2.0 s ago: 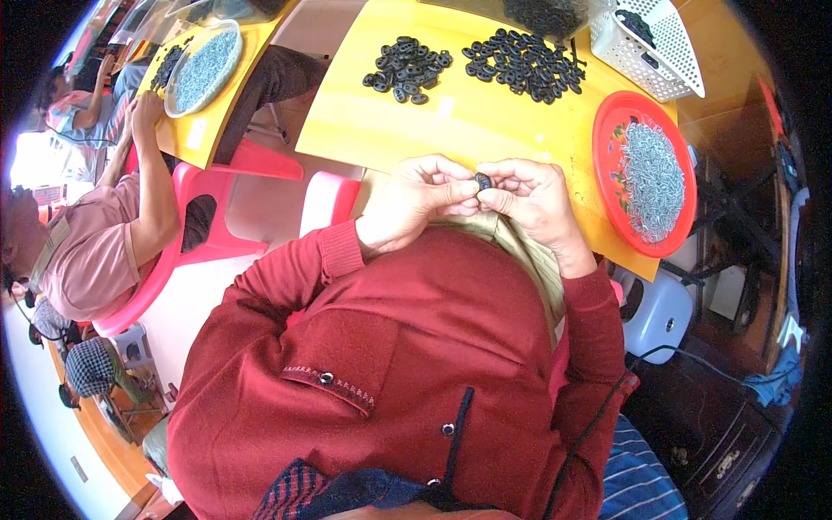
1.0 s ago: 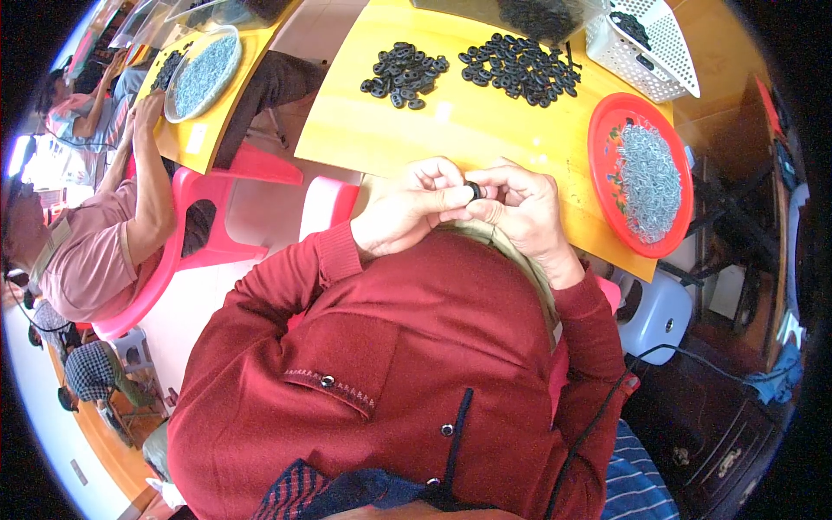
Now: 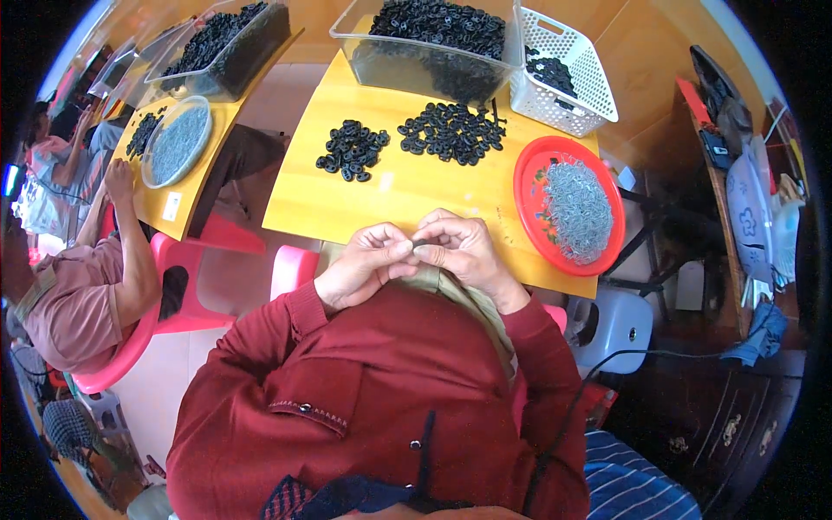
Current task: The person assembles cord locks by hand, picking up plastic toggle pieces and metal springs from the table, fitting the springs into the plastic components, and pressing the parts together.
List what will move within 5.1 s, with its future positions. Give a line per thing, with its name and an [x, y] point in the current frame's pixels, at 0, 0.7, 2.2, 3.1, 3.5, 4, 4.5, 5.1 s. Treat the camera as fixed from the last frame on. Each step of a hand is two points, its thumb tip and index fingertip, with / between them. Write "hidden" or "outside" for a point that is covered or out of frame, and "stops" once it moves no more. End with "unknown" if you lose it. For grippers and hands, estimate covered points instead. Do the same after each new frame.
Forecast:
black plastic cord lock: [419, 243] [432, 219] [453, 204] hidden hidden hidden hidden hidden
left hand: [402, 242]/[404, 245] [410, 266]/[420, 261] [418, 288]/[439, 277] [425, 279]/[437, 270] [426, 277]/[438, 268] stops
right hand: [421, 250]/[417, 243] [434, 226]/[431, 214] [451, 206]/[454, 194] [536, 92]/[542, 85] [419, 167]/[418, 158] [408, 162]/[411, 154] [409, 147]/[409, 140] [398, 157]/[393, 147]

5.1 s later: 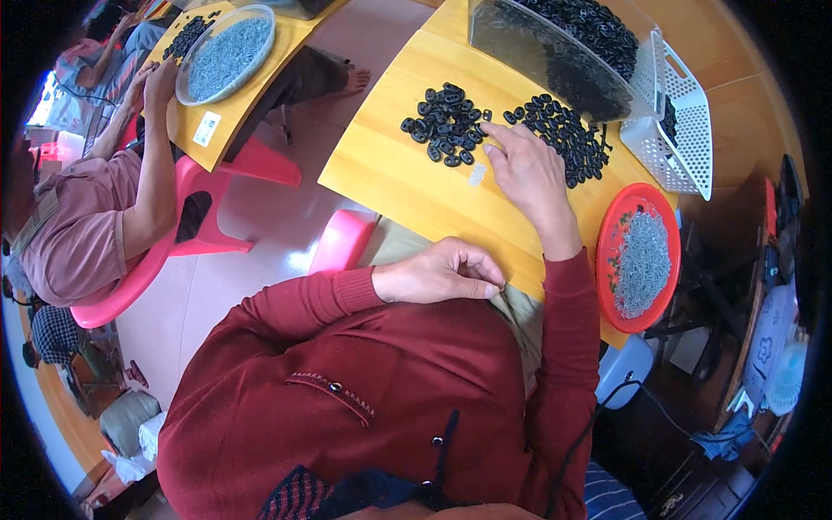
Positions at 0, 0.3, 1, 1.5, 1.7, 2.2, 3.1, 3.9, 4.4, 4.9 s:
black oval toggle shell: [467, 157] [467, 157] [467, 157] [467, 157] [467, 157] [467, 157] [476, 168] [479, 170] [481, 170] hidden
small black toggle insert: hidden hidden hidden hidden hidden [477, 150] [476, 154] [476, 148] [486, 130] [486, 130]
right hand: [497, 149]/[493, 133] [500, 158]/[496, 147] [495, 166]/[490, 152] [488, 177]/[482, 159] [482, 174]/[478, 154] [485, 178]/[484, 162] [486, 183]/[481, 167] [484, 169]/[488, 153] [505, 155]/[499, 141] [491, 182]/[485, 167]

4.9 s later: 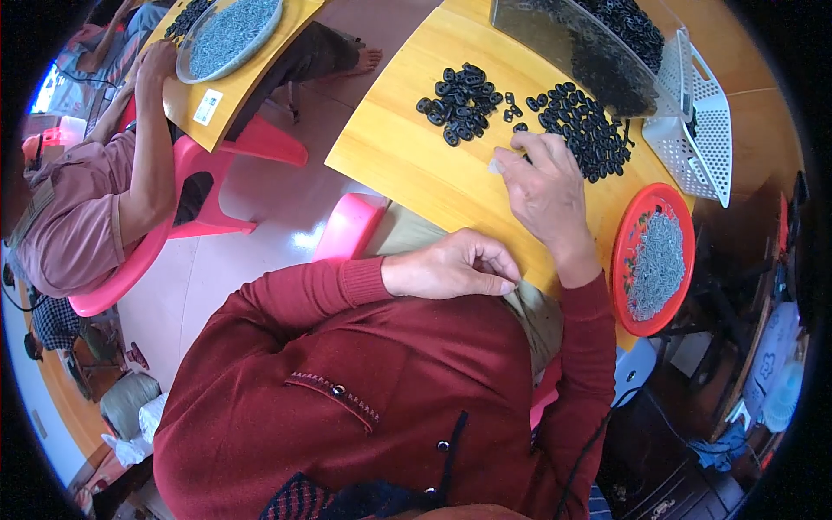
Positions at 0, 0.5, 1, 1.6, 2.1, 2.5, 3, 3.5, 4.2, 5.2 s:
small black toggle insert: [510, 97] [510, 97] [510, 97] [516, 108] [521, 118] [502, 153] hidden hidden hidden hidden
small black toggle insert: [516, 110] [516, 110] [516, 110] [509, 117] [496, 152] [496, 152] hidden hidden hidden hidden
small black toggle insert: [507, 116] [507, 116] [507, 116] [506, 127] [497, 172] stops
right hand: [510, 171]/[505, 154] [520, 166]/[522, 145] [530, 142]/[531, 119] [524, 145]/[522, 111] [528, 160]/[523, 127] [526, 172]/[516, 142] [508, 156]/[488, 127] [513, 151]/[493, 129] [504, 139]/[499, 119] [528, 139]/[528, 129]

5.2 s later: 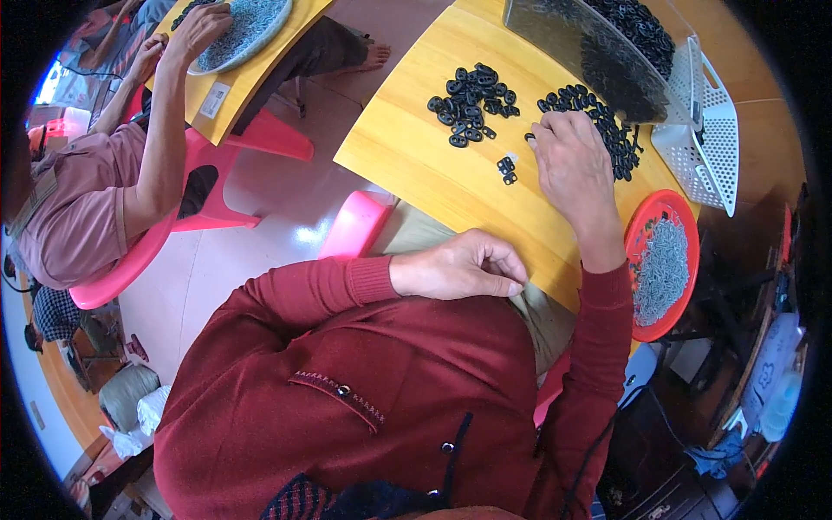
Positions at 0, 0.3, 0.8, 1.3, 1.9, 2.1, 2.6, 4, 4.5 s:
right hand: [539, 141]/[539, 132] [529, 129]/[525, 115] [530, 130]/[528, 116] [522, 130]/[520, 117] [527, 134]/[524, 131] [526, 137]/[522, 133] [527, 148]/[521, 145] [523, 128]/[516, 123] [525, 127]/[503, 108]

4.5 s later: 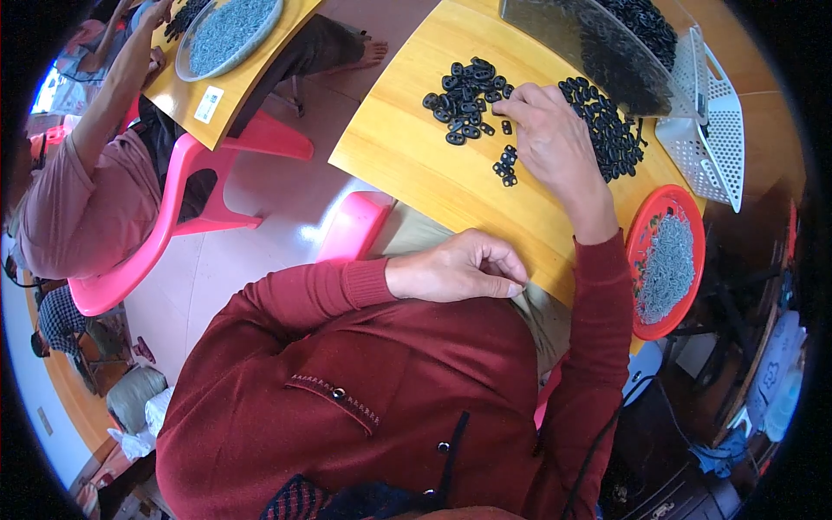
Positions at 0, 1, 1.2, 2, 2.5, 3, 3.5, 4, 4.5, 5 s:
right hand: [525, 122]/[501, 103] [528, 128]/[509, 112] [525, 132]/[503, 117] [520, 146]/[497, 133] [522, 150]/[502, 137] [528, 150]/[511, 140] [550, 147]/[542, 136] [548, 146]/[537, 133] [530, 164]/[517, 150] [529, 113]/[509, 95]

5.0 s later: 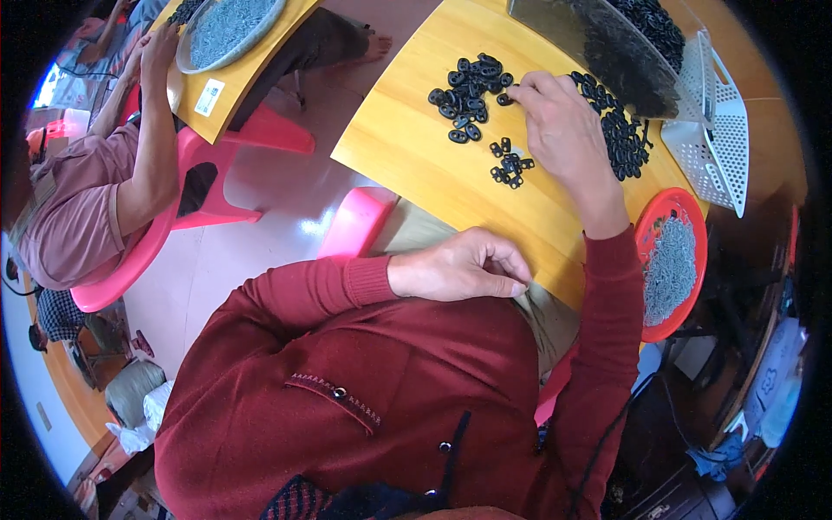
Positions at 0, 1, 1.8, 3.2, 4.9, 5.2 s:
right hand: [535, 111]/[516, 92] [534, 105]/[523, 89] [516, 111]/[511, 93] [515, 108]/[512, 89] [504, 198]/[504, 172] [501, 197]/[500, 172]

